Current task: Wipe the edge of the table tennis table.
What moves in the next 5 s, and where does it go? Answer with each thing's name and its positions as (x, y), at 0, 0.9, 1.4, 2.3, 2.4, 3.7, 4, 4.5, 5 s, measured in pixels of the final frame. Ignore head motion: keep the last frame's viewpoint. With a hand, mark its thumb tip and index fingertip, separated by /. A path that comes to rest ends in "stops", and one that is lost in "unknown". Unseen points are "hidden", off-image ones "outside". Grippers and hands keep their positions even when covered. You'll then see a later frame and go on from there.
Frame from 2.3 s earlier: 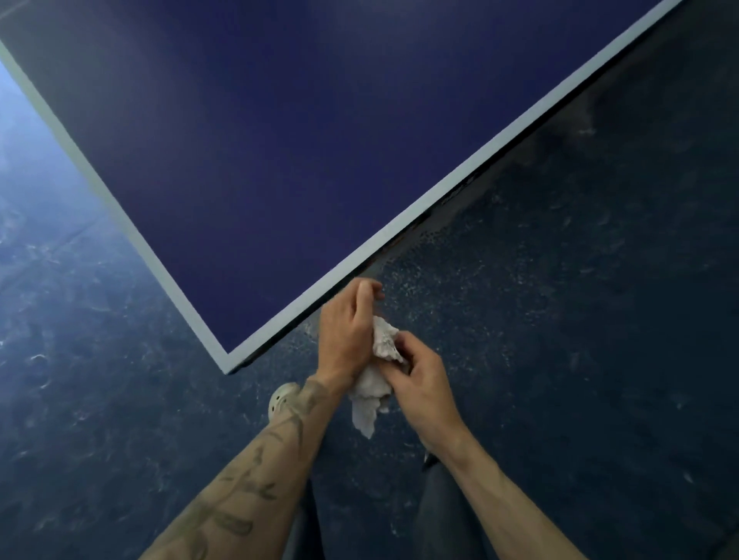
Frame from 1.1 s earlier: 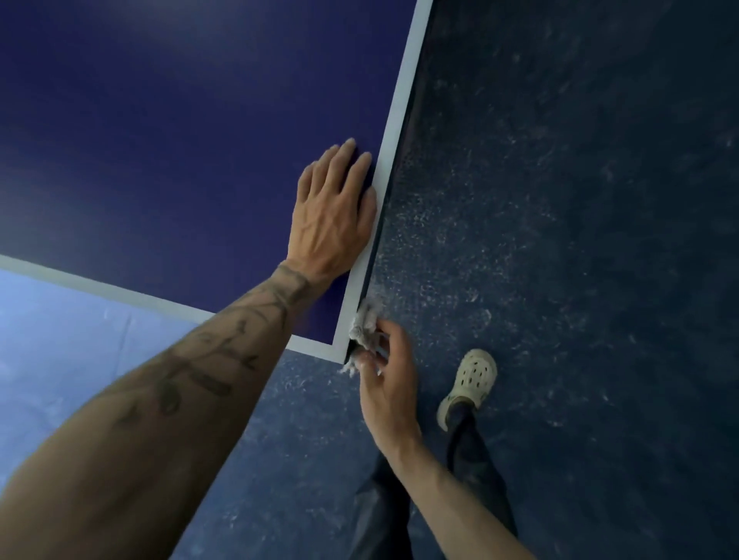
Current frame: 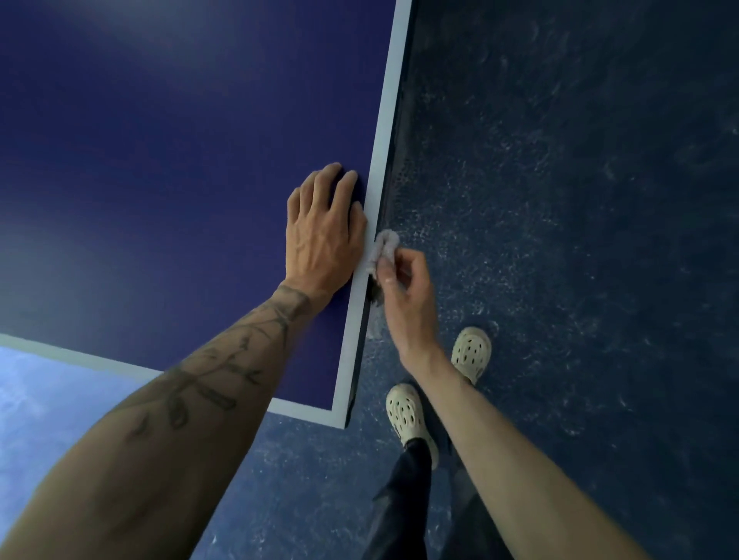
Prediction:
crumpled white wipe: (382, 254) (400, 140) (411, 78) outside outside outside outside outside outside
left hand: (349, 202)/(346, 174) (356, 139)/(351, 103) (359, 89)/(357, 58) outside outside outside outside outside outside
right hand: (381, 260)/(383, 261) (398, 136)/(403, 135) (408, 75)/(416, 73) outside outside outside outside outside outside

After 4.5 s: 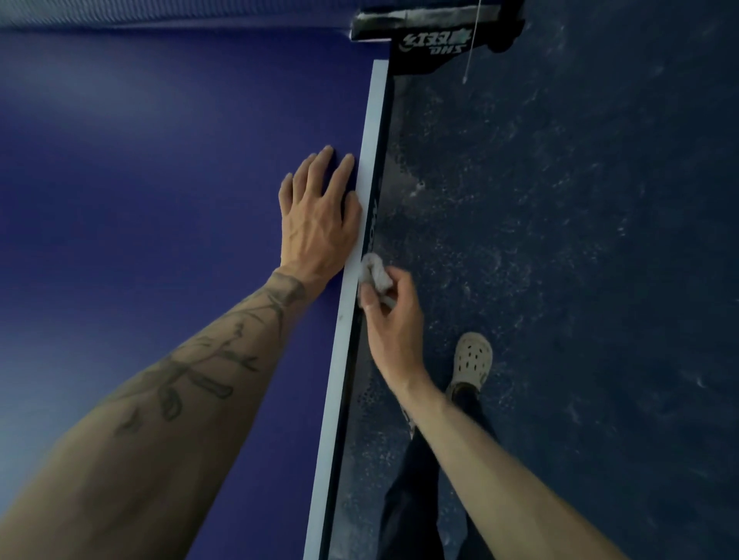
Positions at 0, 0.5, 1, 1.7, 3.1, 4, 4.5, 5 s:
crumpled white wipe: (374, 276) (382, 227) (391, 164) (403, 105) outside outside outside outside
left hand: (346, 189)/(341, 155) (348, 179)/(343, 139) (349, 176)/(343, 136) (357, 73)/(348, 46) outside outside outside outside
right hand: (363, 284)/(372, 274) (372, 234)/(380, 223) (382, 170)/(390, 164) (391, 102)/(398, 101) outside outside outside outside

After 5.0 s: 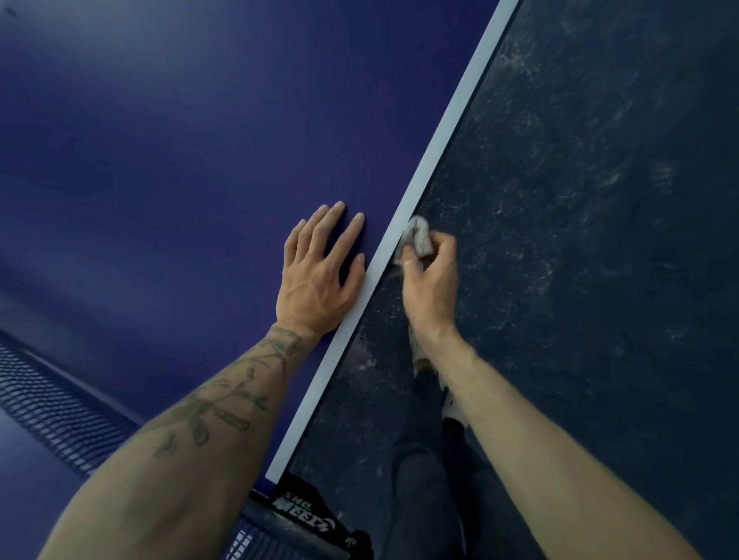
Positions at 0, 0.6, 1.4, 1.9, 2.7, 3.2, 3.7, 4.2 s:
crumpled white wipe: (415, 238) (422, 224) (516, 43) outside outside outside outside outside
left hand: (355, 250)/(350, 211) (391, 186)/(391, 149) outside outside outside outside outside outside
right hand: (407, 247)/(416, 239) (414, 230)/(424, 224) (509, 43)/(516, 43) outside outside outside outside outside

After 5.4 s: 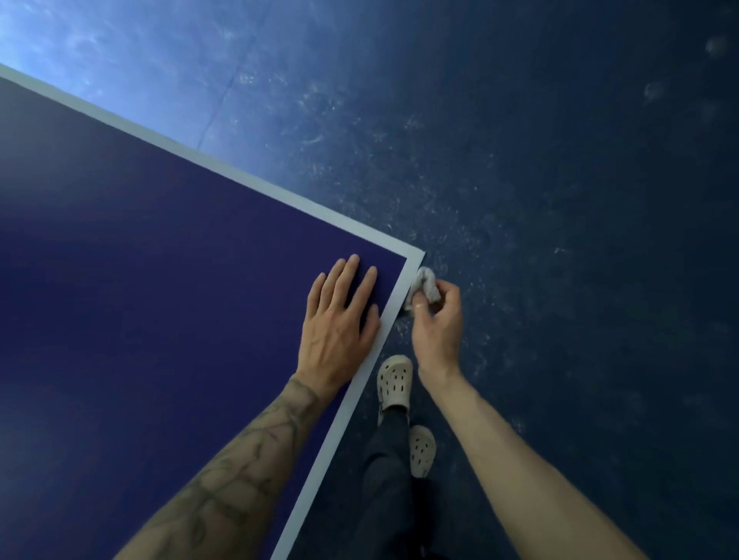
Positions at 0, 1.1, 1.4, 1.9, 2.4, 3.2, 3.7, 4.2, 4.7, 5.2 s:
crumpled white wipe: (424, 288) (374, 219) (350, 208) (284, 175) (217, 148) (166, 126) (140, 113) (86, 89) (46, 73) (12, 57)
left hand: (368, 301)/(364, 265) (301, 216)/(267, 202) (299, 216)/(261, 201) (267, 205)/(234, 193) (162, 159)/(132, 157) (128, 142)/(94, 139) (121, 139)/(91, 139) (21, 97)/outside outside outside
right hand: (418, 293)/(425, 283) (378, 225)/(368, 217) (354, 215)/(344, 208) (281, 181)/(277, 178) (216, 152)/(212, 150) (165, 132)/(162, 127) (135, 119)/(136, 115) (81, 93)/(83, 91) (43, 78)/(45, 74) (7, 62)/(7, 59)

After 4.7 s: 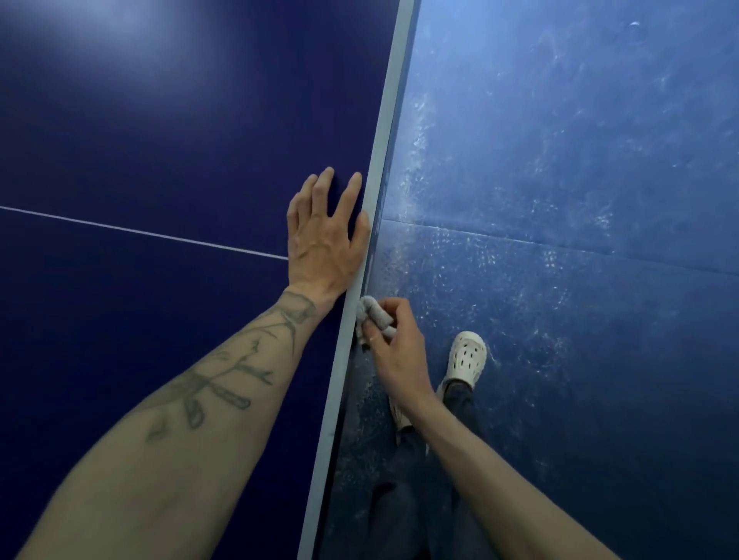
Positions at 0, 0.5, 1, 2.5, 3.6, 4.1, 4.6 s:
crumpled white wipe: (373, 318) (385, 263) (392, 225) outside outside outside outside
left hand: (359, 208)/(348, 173) (362, 185)/(349, 150) (362, 185)/(350, 147) outside outside outside outside
right hand: (365, 317)/(373, 314) (376, 263)/(382, 255) (385, 224)/(390, 216) outside outside outside outside

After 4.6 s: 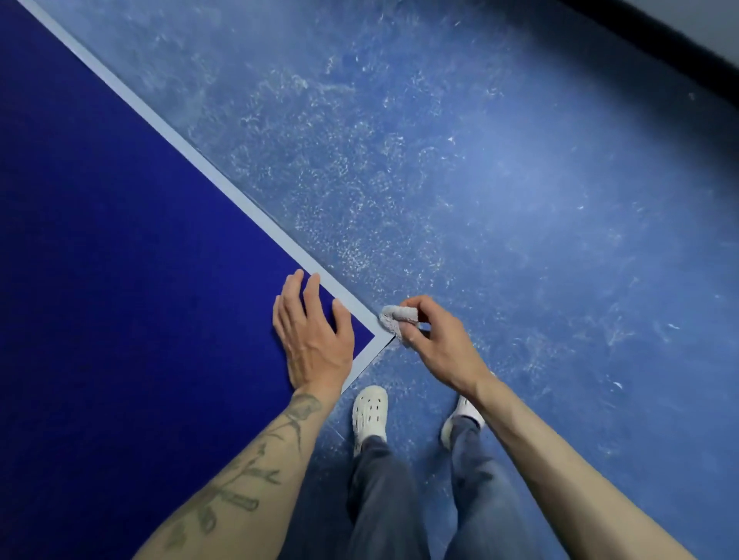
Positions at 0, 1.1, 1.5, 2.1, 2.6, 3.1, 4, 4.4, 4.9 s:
crumpled white wipe: (396, 319) (317, 244) (293, 221) (248, 178) (210, 143) (168, 106) (96, 41) (67, 12) outside
left hand: (330, 303)/(311, 279) (250, 233)/(225, 214) (235, 215)/(214, 202) (177, 150)/(154, 142) (174, 146)/(154, 142) (107, 90)/(88, 86) (63, 47)/(39, 38) (63, 47)/(40, 40) (13, 9)/outside
right hand: (403, 324)/(400, 316) (318, 251)/(314, 244) (294, 225)/(291, 221) (249, 183)/(244, 177) (211, 149)/(205, 140) (166, 109)/(169, 105) (97, 43)/(97, 39) (67, 15)/(63, 10) outside

